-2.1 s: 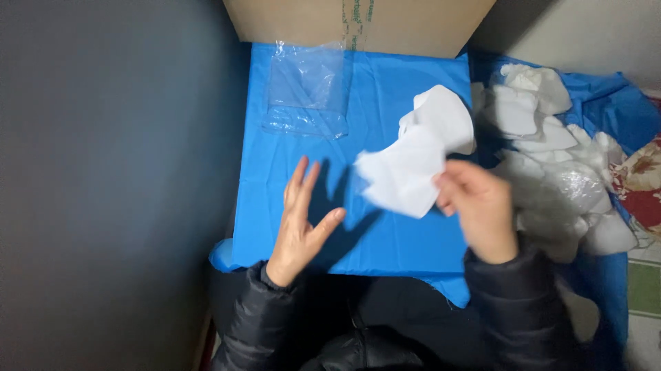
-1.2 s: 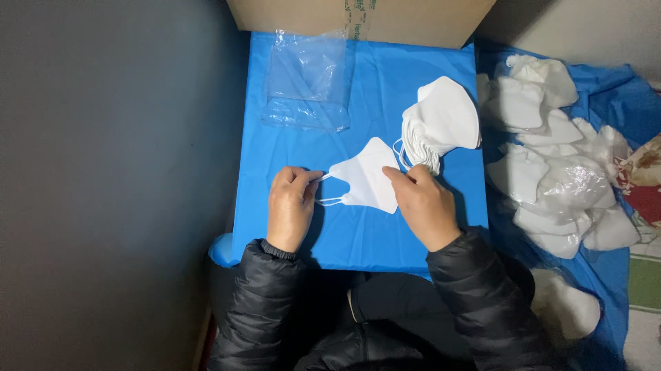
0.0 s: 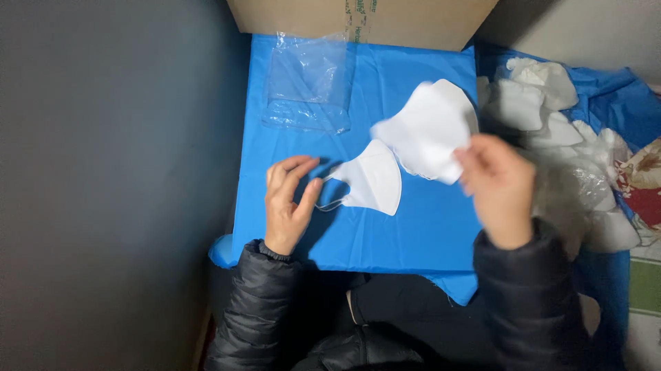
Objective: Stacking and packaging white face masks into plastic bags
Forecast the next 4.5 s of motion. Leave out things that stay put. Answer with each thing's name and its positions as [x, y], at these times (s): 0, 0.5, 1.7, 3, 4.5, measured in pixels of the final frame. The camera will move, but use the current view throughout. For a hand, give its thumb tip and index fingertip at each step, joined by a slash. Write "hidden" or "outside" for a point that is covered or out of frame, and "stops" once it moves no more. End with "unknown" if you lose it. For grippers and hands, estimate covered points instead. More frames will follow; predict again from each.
white face mask: [426, 134] [372, 174] [371, 177] hidden hidden
white face mask: hidden [448, 117] [446, 114] [377, 171] [373, 178]
right hand: [461, 153]/[461, 146] [400, 189]/[403, 161] [457, 130]/[479, 108] [405, 186]/[409, 159] [451, 137]/[477, 104]

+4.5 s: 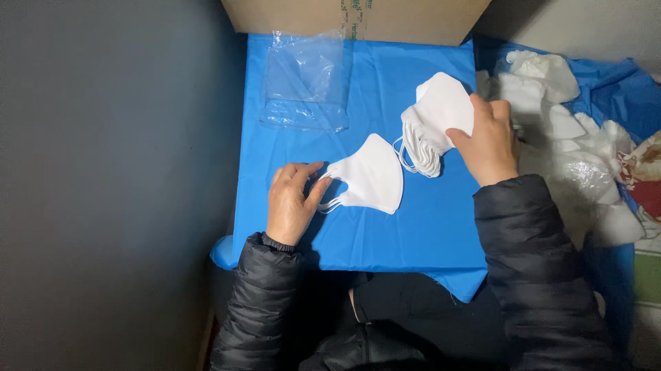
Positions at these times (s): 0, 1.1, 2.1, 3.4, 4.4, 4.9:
white face mask: [444, 109] [442, 110] [442, 127] [372, 175] [371, 174] hidden
white face mask: hidden hidden hidden [449, 112] [443, 107] [385, 162]
left hand: [330, 179]/[321, 167] [329, 182]/[320, 166] [339, 178]/[330, 144] [326, 184]/[321, 167] [330, 179]/[319, 165] [347, 177]/[336, 141]
right hand: [450, 133]/[476, 99] [458, 128]/[472, 103] [479, 148]/[476, 113] [410, 180]/[403, 170] [460, 122]/[469, 110] [418, 180]/[424, 148]

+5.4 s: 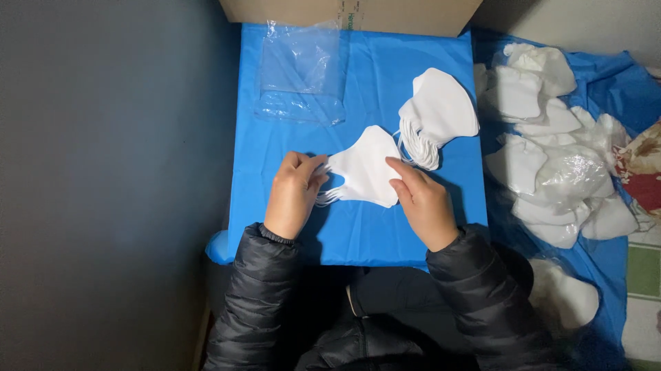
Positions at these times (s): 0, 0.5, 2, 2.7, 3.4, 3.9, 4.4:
white face mask: [445, 105] [445, 105] [385, 157] [367, 168] stops
left hand: [324, 178]/[324, 160] [322, 176]/[319, 163] [340, 169]/[328, 134] [318, 179]/[321, 162] [330, 172]/[319, 154] [329, 171]/[317, 154] [326, 168]/[315, 149]
right hand: [392, 180]/[388, 156] [392, 183]/[387, 166] [417, 175]/[426, 139] [391, 184]/[387, 164] [457, 125]/[474, 100] [448, 124]/[474, 89] [468, 120]/[476, 105]

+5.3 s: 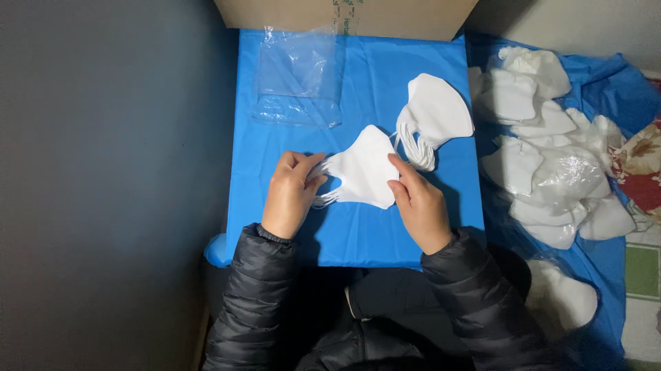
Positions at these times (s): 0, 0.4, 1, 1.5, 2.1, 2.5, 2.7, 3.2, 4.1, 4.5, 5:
white face mask: [439, 109] [439, 109] [439, 109] [433, 105] [397, 133] [374, 163] [367, 167] [363, 170] [365, 169] [365, 169] hidden
white face mask: hidden hidden hidden hidden [441, 107] [441, 107] [441, 107] [441, 107] [436, 104] [434, 107] [383, 157]
left hand: [321, 177]/[320, 155] [315, 179]/[318, 165] [325, 173]/[312, 153] [325, 173]/[311, 155] [350, 177]/[324, 129] [323, 158]/[320, 139] [320, 165]/[322, 151] [316, 178]/[319, 166] [327, 172]/[316, 157] [328, 172]/[316, 154] [353, 169]/[341, 125]
right hand: [394, 183]/[393, 157] [390, 185]/[382, 170] [442, 125]/[472, 92] [442, 128]/[466, 94] [432, 150]/[432, 131] [404, 181]/[407, 156] [394, 182]/[392, 159] [390, 182]/[383, 168] [443, 126]/[467, 92] [457, 116]/[462, 109] [415, 175]/[429, 134]

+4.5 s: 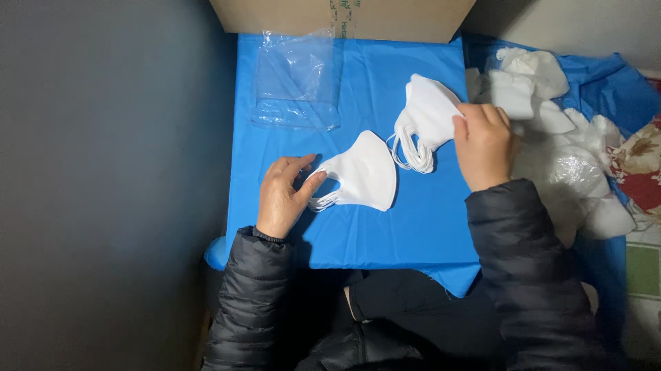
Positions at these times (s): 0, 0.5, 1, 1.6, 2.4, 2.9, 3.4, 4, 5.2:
white face mask: [432, 110] [381, 161] [367, 168] [361, 173] [364, 171] [364, 171] hidden hidden hidden
white face mask: hidden [437, 111] [437, 111] [437, 111] [433, 107] [441, 102] [385, 155] [365, 171] [363, 176]
left hand: [326, 176]/[315, 158] [352, 173]/[339, 129] [328, 171]/[325, 151] [312, 179]/[319, 168] [323, 175]/[315, 161] [323, 175]/[312, 156] [344, 168]/[338, 133] [320, 180]/[322, 162] [323, 174]/[313, 157]
right hand: [455, 119]/[460, 111] [413, 177]/[427, 137] [392, 182]/[395, 154] [386, 187]/[381, 167] [445, 125]/[464, 93] [468, 112]/[473, 87] [419, 175]/[432, 137] [391, 184]/[390, 157] [439, 127]/[463, 94]

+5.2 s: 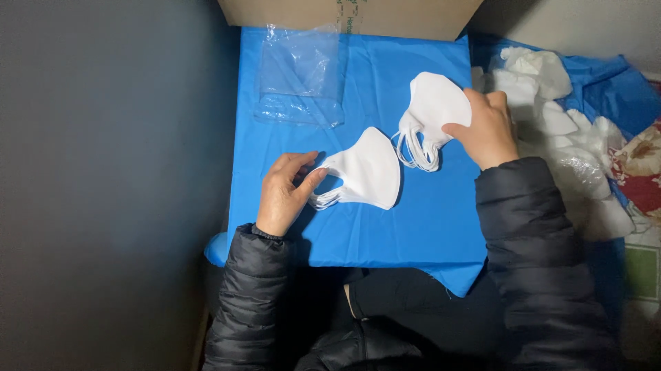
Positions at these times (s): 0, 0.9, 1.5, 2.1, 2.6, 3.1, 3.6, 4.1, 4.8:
white face mask: [439, 106] [424, 128] [369, 167] [365, 170] [370, 174] [370, 174] [370, 174] [370, 174] hidden
white face mask: hidden hidden [441, 110] [441, 110] [441, 110] [438, 105] [435, 108] [417, 131] [370, 167]
left hand: [327, 172]/[317, 154] [340, 171]/[327, 133] [327, 166]/[327, 149] [321, 175]/[324, 164] [331, 174]/[321, 157] [329, 171]/[320, 156] [330, 172]/[319, 155] [366, 172]/[331, 114] [328, 173]/[327, 152]
right hand: [444, 127]/[469, 93] [462, 139]/[462, 129] [398, 181]/[399, 156] [394, 184]/[385, 168] [455, 128]/[463, 105] [448, 127]/[469, 93] [451, 127]/[463, 98] [453, 157]/[458, 130] [393, 181]/[391, 155]

